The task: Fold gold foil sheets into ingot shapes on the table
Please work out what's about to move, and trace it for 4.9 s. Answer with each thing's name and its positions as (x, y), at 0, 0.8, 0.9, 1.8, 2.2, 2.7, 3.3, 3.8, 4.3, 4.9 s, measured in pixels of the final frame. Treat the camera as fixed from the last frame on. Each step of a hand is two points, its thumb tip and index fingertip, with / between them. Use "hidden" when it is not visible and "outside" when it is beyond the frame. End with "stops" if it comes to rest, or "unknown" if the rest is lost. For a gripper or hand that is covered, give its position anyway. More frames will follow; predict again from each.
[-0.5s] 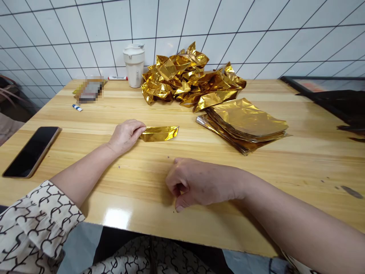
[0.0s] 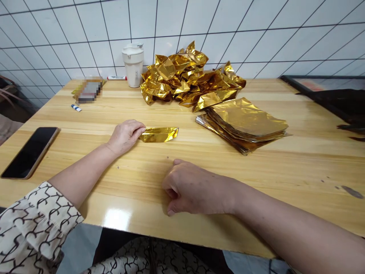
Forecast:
right hand: (168, 212)/(177, 206) (152, 184)/(154, 191) (154, 184)/(153, 191) (153, 180)/(160, 181) (154, 166)/(158, 163) (154, 162)/(156, 157) (156, 155)/(156, 152) (151, 160)/(152, 165) (156, 153)/(161, 153) (159, 146)/(160, 145)

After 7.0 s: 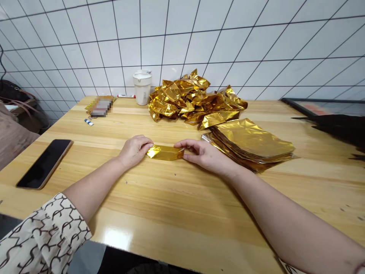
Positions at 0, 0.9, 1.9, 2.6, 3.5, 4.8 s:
left hand: (151, 144)/(153, 147) (155, 150)/(158, 149) (154, 146)/(159, 149) (153, 146)/(157, 147) (145, 146)/(150, 149) (159, 157)/(162, 154)
right hand: (182, 155)/(175, 148) (176, 150)/(174, 153) (174, 148)/(170, 145) (171, 146)/(170, 149) (175, 148)/(170, 150) (163, 159)/(163, 153)

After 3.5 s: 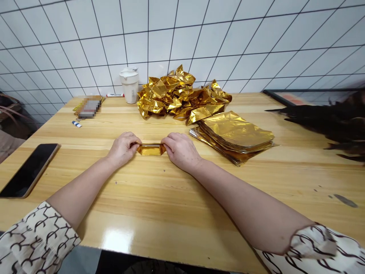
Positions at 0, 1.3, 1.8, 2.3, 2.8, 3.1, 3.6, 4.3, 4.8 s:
folded gold foil strip: (151, 149) (153, 151) (153, 150) (153, 150) (152, 149) (152, 149) (152, 147) (152, 139) (154, 141)
left hand: (135, 144)/(141, 146) (149, 154)/(152, 151) (148, 154)/(147, 151) (144, 153)/(143, 152) (144, 155)/(142, 153) (145, 153)/(143, 152) (145, 151)/(143, 151) (138, 140)/(141, 137) (144, 146)/(148, 148)
right hand: (165, 144)/(161, 146) (154, 155)/(154, 150) (159, 155)/(160, 152) (161, 154)/(163, 152) (159, 152)/(163, 150) (158, 150)/(163, 150) (159, 146)/(162, 149) (161, 139)/(167, 147) (161, 140)/(163, 138)

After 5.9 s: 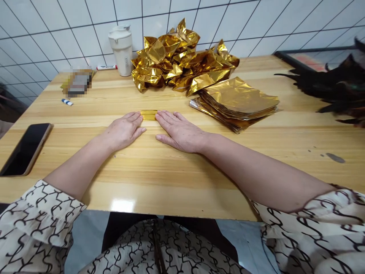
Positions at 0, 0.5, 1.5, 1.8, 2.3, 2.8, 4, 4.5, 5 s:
folded gold foil strip: (149, 115) (152, 115) (149, 115) (146, 115) (150, 116) (151, 117) (160, 115) (157, 116) (154, 117)
left hand: (144, 128)/(143, 120) (144, 127)/(143, 119) (146, 127)/(145, 122) (146, 128)/(146, 120) (149, 133)/(152, 117) (151, 133)/(149, 117) (158, 128)/(156, 115) (158, 129)/(157, 115) (150, 127)/(148, 116)
right hand: (152, 135)/(150, 115) (168, 154)/(164, 128) (160, 131)/(153, 118) (147, 128)/(147, 115) (145, 134)/(147, 116) (146, 133)/(151, 114) (158, 131)/(160, 114) (151, 132)/(152, 115) (159, 131)/(158, 117)

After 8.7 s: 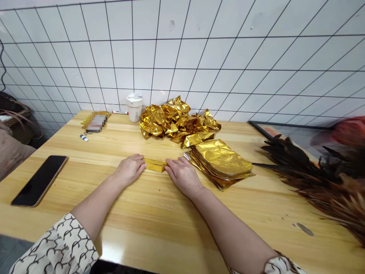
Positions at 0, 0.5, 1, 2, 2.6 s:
right hand: (165, 165)/(163, 162) (166, 163)/(166, 163) (167, 166)/(169, 168) (167, 163)/(161, 165) (165, 163)/(163, 162)

